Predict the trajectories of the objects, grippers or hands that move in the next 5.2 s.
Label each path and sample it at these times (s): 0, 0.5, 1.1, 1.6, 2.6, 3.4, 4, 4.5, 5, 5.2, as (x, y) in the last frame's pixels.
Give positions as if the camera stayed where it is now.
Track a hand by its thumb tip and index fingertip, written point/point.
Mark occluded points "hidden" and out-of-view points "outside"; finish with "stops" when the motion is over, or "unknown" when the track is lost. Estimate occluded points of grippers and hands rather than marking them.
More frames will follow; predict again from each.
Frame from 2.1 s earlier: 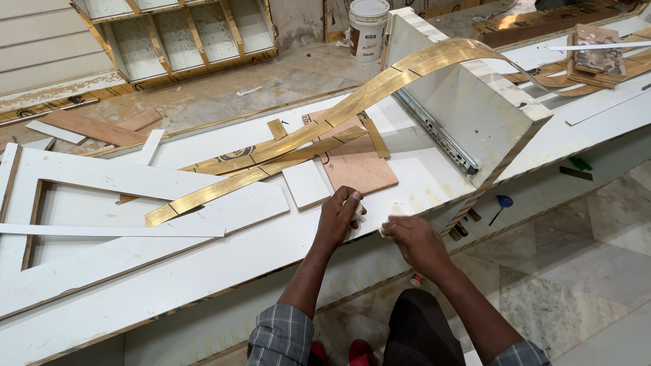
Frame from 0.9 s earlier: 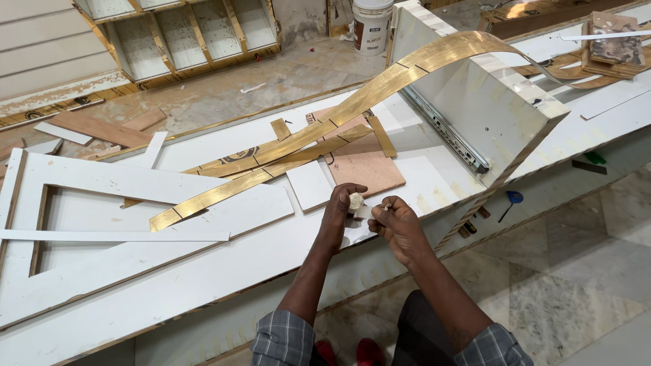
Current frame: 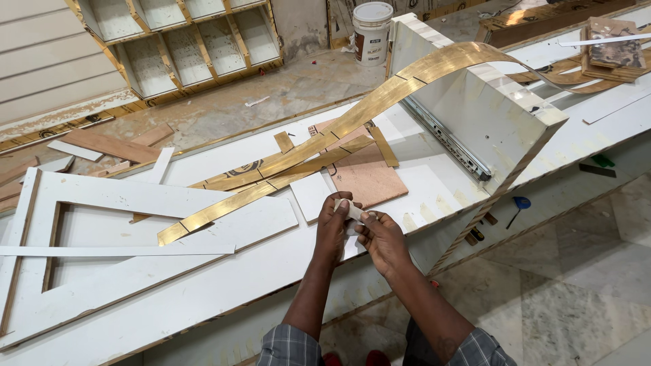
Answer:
crumpled ball of masking tape: (346, 209) (352, 210) (349, 218) (367, 215) (368, 238) (365, 236) (360, 215) stops
left hand: (345, 202)/(350, 197) (339, 200)/(349, 198) (333, 205)/(346, 202) (364, 219)/(357, 205) (355, 223)/(374, 223) (364, 210)/(368, 225) (370, 211)/(369, 207) (371, 212)/(373, 215) stops
right hand: (365, 214)/(367, 215) (364, 212)/(363, 213) (367, 219)/(361, 218) (381, 220)/(380, 214) (378, 240)/(388, 215) (411, 219)/(398, 214) (418, 216)/(411, 211) (407, 215)/(411, 213) (409, 218)/(410, 214) (412, 218)/(413, 214)

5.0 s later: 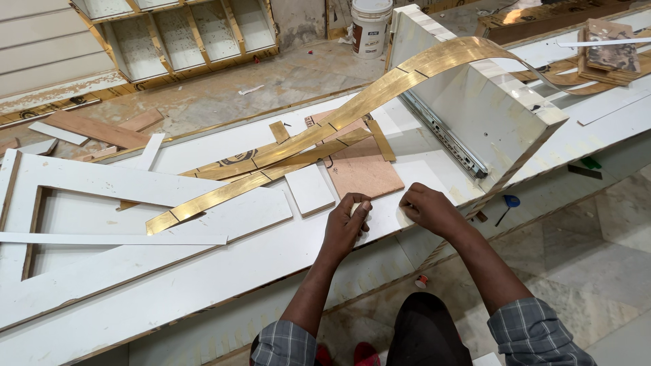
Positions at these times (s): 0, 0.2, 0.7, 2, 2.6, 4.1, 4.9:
left hand: (368, 203)/(370, 205) (368, 203)/(370, 205) (369, 203)/(370, 205) (367, 211)/(367, 201) (336, 199)/(362, 189) (345, 197)/(356, 192) (337, 192)/(345, 194)
right hand: (405, 211)/(406, 206) (407, 210)/(408, 207) (404, 212)/(405, 210) (407, 256)/(403, 250) (387, 253)/(388, 244) (368, 200)/(378, 196) (359, 209)/(369, 199)

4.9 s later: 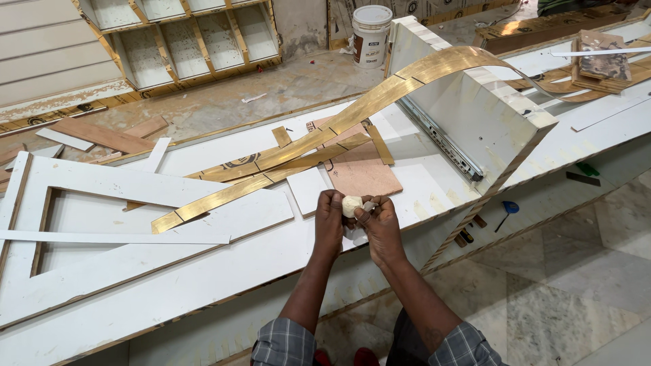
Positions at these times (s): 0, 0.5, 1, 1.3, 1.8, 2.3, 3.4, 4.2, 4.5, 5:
left hand: (337, 192)/(345, 195) (336, 195)/(354, 207) (357, 208)/(354, 198) (349, 204)/(356, 194) (359, 210)/(355, 188) (359, 205)/(350, 177) (359, 219)/(361, 197) (361, 221)/(362, 203) (362, 221)/(362, 203) (362, 222)/(360, 208)
right hand: (358, 209)/(368, 200) (358, 212)/(359, 209) (361, 209)/(361, 207) (359, 212)/(362, 202) (375, 209)/(375, 201) (362, 213)/(360, 201) (368, 217)/(364, 201) (365, 222)/(366, 203) stops

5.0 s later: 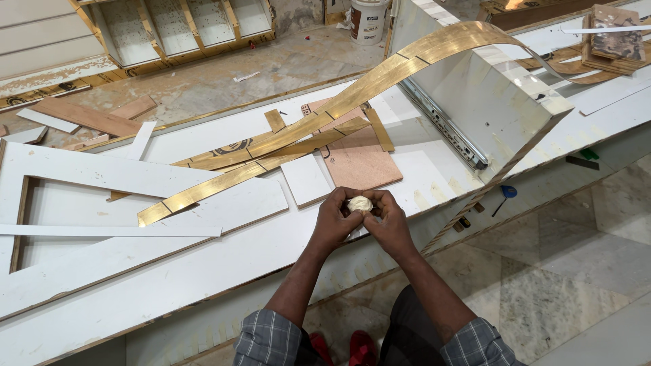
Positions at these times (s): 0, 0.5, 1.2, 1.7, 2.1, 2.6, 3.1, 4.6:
crumpled ball of masking tape: (359, 205) (358, 201) (400, 183) (397, 181) (397, 184) (405, 186) (401, 188) (399, 184)
left hand: (361, 213)/(358, 199) (359, 203)/(365, 188) (411, 180)/(405, 174) (407, 179)/(404, 173) (407, 179)/(411, 172) (415, 189)/(410, 176) (410, 186)/(414, 175) (413, 195)/(405, 165)
right hand: (364, 214)/(365, 195) (405, 194)/(397, 185) (427, 193)/(421, 188) (427, 191)/(421, 186) (426, 196)/(430, 193) (427, 208)/(422, 203) (426, 234)/(424, 224) (404, 192)/(418, 188)

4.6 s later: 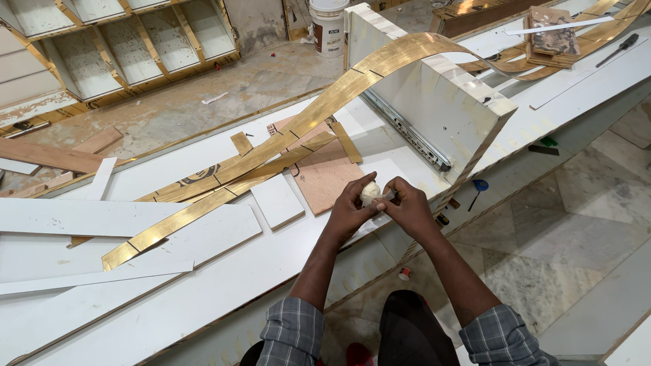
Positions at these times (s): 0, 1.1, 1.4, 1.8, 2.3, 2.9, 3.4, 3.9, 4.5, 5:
crumpled ball of masking tape: (370, 193) (360, 191) (366, 187) (363, 193) (358, 195) (360, 207) (360, 200) (369, 209) (366, 195) (362, 203)
left hand: (383, 204)/(374, 174) (347, 177)/(352, 185) (364, 189)/(362, 181) (349, 180)/(367, 181) (345, 179)/(366, 192) (359, 184)/(371, 192) (364, 190)/(369, 188) (373, 198)/(370, 216) (380, 201)/(368, 179) (375, 205)/(374, 205)
right hand: (376, 201)/(389, 195) (375, 192)/(373, 189) (377, 191)/(378, 190) (367, 198)/(369, 182) (346, 203)/(357, 186) (385, 185)/(377, 176) (411, 189)/(406, 185) (410, 191)/(407, 189) (408, 190)/(404, 185) (408, 195)/(405, 182)

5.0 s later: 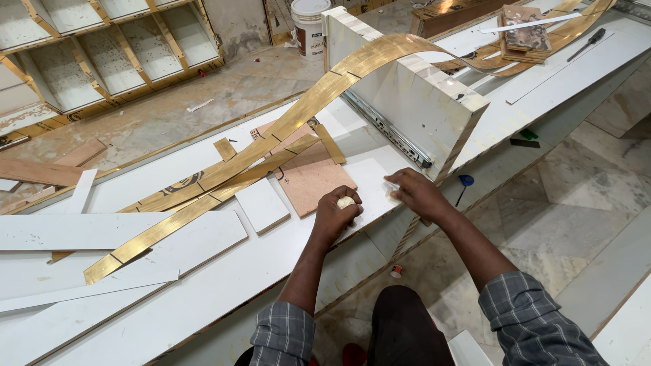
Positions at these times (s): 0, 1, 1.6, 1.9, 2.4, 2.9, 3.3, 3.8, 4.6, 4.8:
crumpled ball of masking tape: (346, 203) (353, 204) (353, 200) (357, 202) (356, 195) (352, 196) (348, 194) (344, 195) (346, 205) (340, 206)
left hand: (359, 205)/(358, 205) (367, 203)/(364, 202) (354, 196)/(361, 198) (353, 194)/(359, 180) (337, 186)/(360, 177) (363, 200)/(359, 179) (342, 185)/(353, 178) (332, 180)/(344, 175) (336, 185)/(345, 196) (331, 183)/(343, 197)
right hand: (392, 194)/(388, 181) (412, 215)/(405, 209) (392, 234)/(386, 225) (360, 280)/(360, 272) (370, 204)/(380, 197) (363, 196)/(374, 194) (358, 198)/(368, 197) (354, 200)/(362, 196) (341, 212)/(351, 204) (346, 208)/(348, 203)

